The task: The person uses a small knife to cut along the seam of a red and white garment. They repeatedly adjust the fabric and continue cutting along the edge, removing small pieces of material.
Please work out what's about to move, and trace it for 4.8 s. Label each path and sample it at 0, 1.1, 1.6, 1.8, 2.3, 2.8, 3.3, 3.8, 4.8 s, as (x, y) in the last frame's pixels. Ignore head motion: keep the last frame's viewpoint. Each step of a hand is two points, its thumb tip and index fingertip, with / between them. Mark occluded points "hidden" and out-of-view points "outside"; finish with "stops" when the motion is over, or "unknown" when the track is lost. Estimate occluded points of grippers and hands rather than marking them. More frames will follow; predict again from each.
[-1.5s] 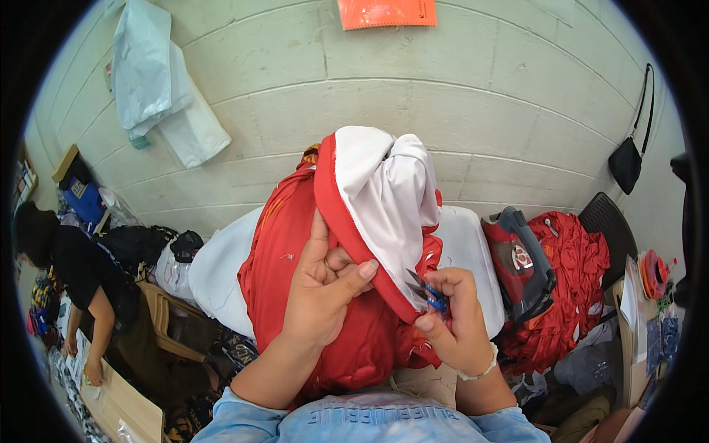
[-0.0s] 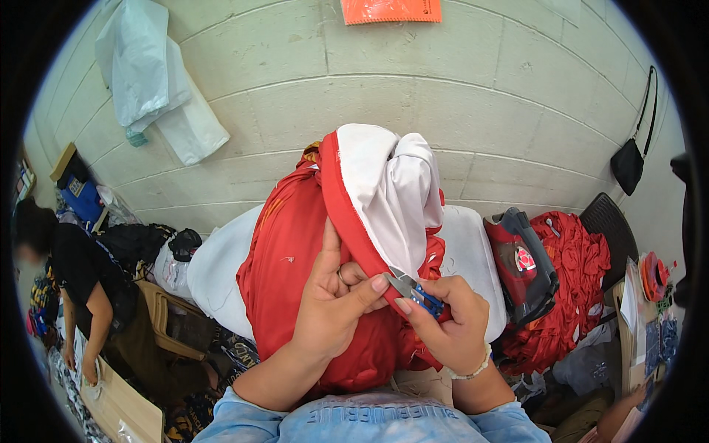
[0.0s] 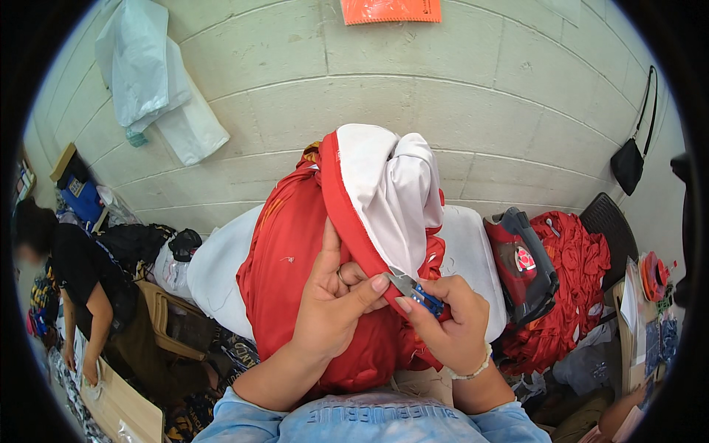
blue-handled thread snips: (417, 292) (422, 287) (425, 282) (426, 281) (426, 284) (423, 281) (423, 281) (426, 279) (423, 292)
left hand: (380, 279)/(336, 216) (385, 265)/(376, 220) (385, 272)/(373, 221) (388, 271)/(373, 219) (384, 263)/(372, 214) (385, 265)/(374, 213) (382, 267)/(372, 214) (388, 268)/(373, 210) (392, 264)/(385, 218)

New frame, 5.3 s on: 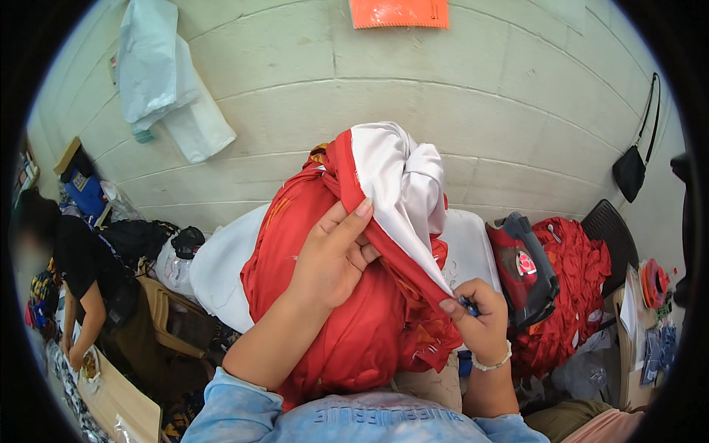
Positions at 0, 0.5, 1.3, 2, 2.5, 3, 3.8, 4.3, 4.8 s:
blue-handled thread snips: (466, 305) (453, 276) (429, 271) (427, 274) (426, 272) (431, 276) (431, 273) (437, 323) (489, 305)
left hand: (363, 210)/(375, 190) (397, 249)/(384, 200) (394, 259)/(383, 204) (392, 260)/(381, 205) (391, 261)/(381, 205) (397, 260)/(379, 202) (394, 261)/(378, 200) (367, 183)/(378, 170) (323, 163)/(319, 131)
right hand: (441, 306)/(455, 301) (436, 290)/(457, 268) (414, 284)/(438, 268) (411, 288)/(434, 270) (409, 285)/(435, 271) (413, 286)/(428, 279) (410, 289)/(429, 272) (430, 325)/(439, 315) (463, 305)/(479, 303)

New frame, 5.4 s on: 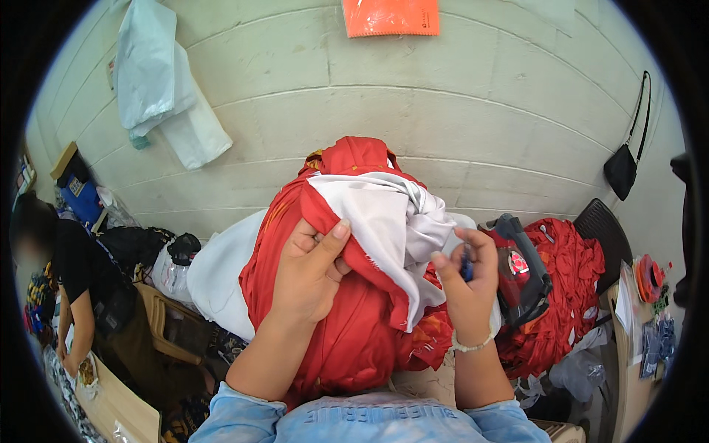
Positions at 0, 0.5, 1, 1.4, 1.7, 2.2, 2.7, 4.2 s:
red and white garment: (379, 227) (379, 231) (380, 234) (379, 238) stops
blue-handled thread snips: (466, 264) (430, 302) (431, 303) (417, 312) stops
left hand: (342, 227)/(341, 198) (371, 261)/(374, 223) (379, 293)/(380, 255) (377, 302)/(371, 252) (378, 307)/(378, 258) stops
right hand: (434, 259)/(455, 234) (397, 303)/(413, 300) (406, 323)/(432, 293) (396, 325)/(423, 302) (399, 328)/(426, 304) (396, 334)/(424, 308) stops

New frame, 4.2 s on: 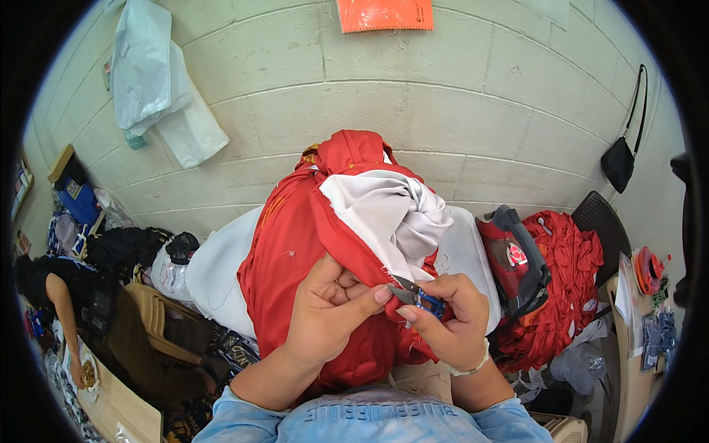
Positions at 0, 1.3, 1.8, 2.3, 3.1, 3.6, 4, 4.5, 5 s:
red and white garment: (379, 226) (388, 230) (384, 228) (392, 213) (382, 219) stops
blue-handled thread snips: (419, 298) hidden hidden (453, 281) (435, 290) (426, 281) (428, 284) (433, 278) (437, 293)
left hand: (382, 291)/(374, 241) (392, 287)/(354, 202) (378, 259)/(385, 256) (399, 260)/(386, 212) (380, 267)/(373, 226) (384, 267)/(380, 224) (388, 271)/(382, 228) (392, 276)/(386, 230) (387, 265)/(378, 217)
right hand: (399, 313)/(422, 292) (408, 298)/(427, 249) (419, 293)/(440, 255) (440, 298)/(453, 273) (416, 308)/(439, 282) (409, 299)/(434, 277) (410, 299)/(435, 277) (417, 295)/(437, 277) (423, 305)/(441, 285)

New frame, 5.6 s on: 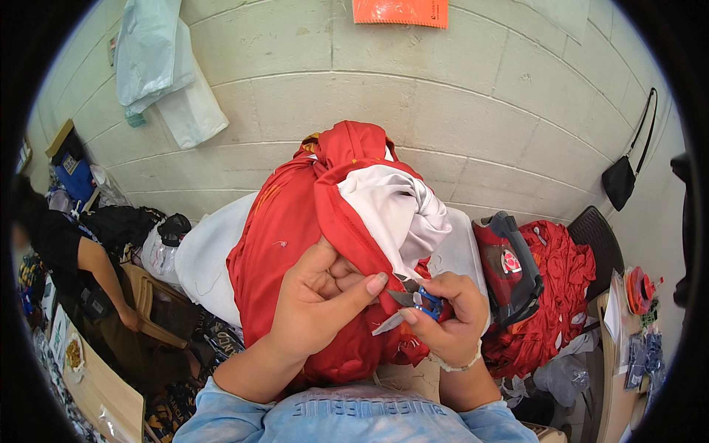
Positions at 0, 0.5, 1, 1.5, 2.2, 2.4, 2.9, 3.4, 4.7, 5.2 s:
blue-handled thread snips: (419, 299) (421, 294) (422, 293) (431, 302) (421, 304) (419, 301) (422, 298) (432, 307) (420, 298) (422, 295)
left hand: (376, 281)/(373, 224) (376, 281)/(373, 223) (380, 291)/(379, 233) (367, 271)/(360, 217) (383, 292)/(380, 234) (383, 299)/(380, 237) (387, 300)/(386, 244) (387, 284)/(380, 223) (385, 292)/(381, 237) (390, 293)/(388, 242)

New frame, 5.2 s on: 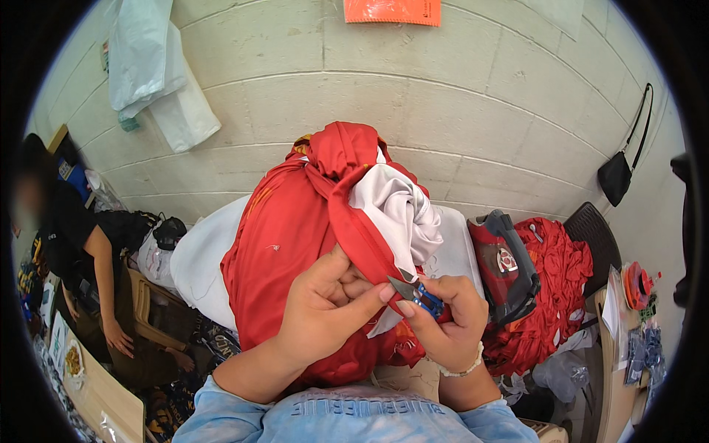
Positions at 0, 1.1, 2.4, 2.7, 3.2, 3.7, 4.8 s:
red and white garment: (381, 223) (379, 224) (382, 223) (382, 223) (383, 223) (393, 233) (365, 220)
blue-handled thread snips: (418, 293) (423, 301) (420, 289) (420, 290) (423, 290) (423, 335) (443, 284)
left hand: (385, 292)/(383, 241) (381, 275)/(368, 211) (383, 283)/(374, 219) (385, 282)/(374, 220) (385, 281)/(377, 221) (387, 198)/(368, 152) (270, 142)/(289, 135)
right hand: (401, 306)/(425, 287) (404, 316)/(434, 293) (402, 305)/(430, 284) (404, 305)/(428, 286) (405, 305)/(429, 284) (408, 336)/(413, 327) (417, 284)/(427, 285)

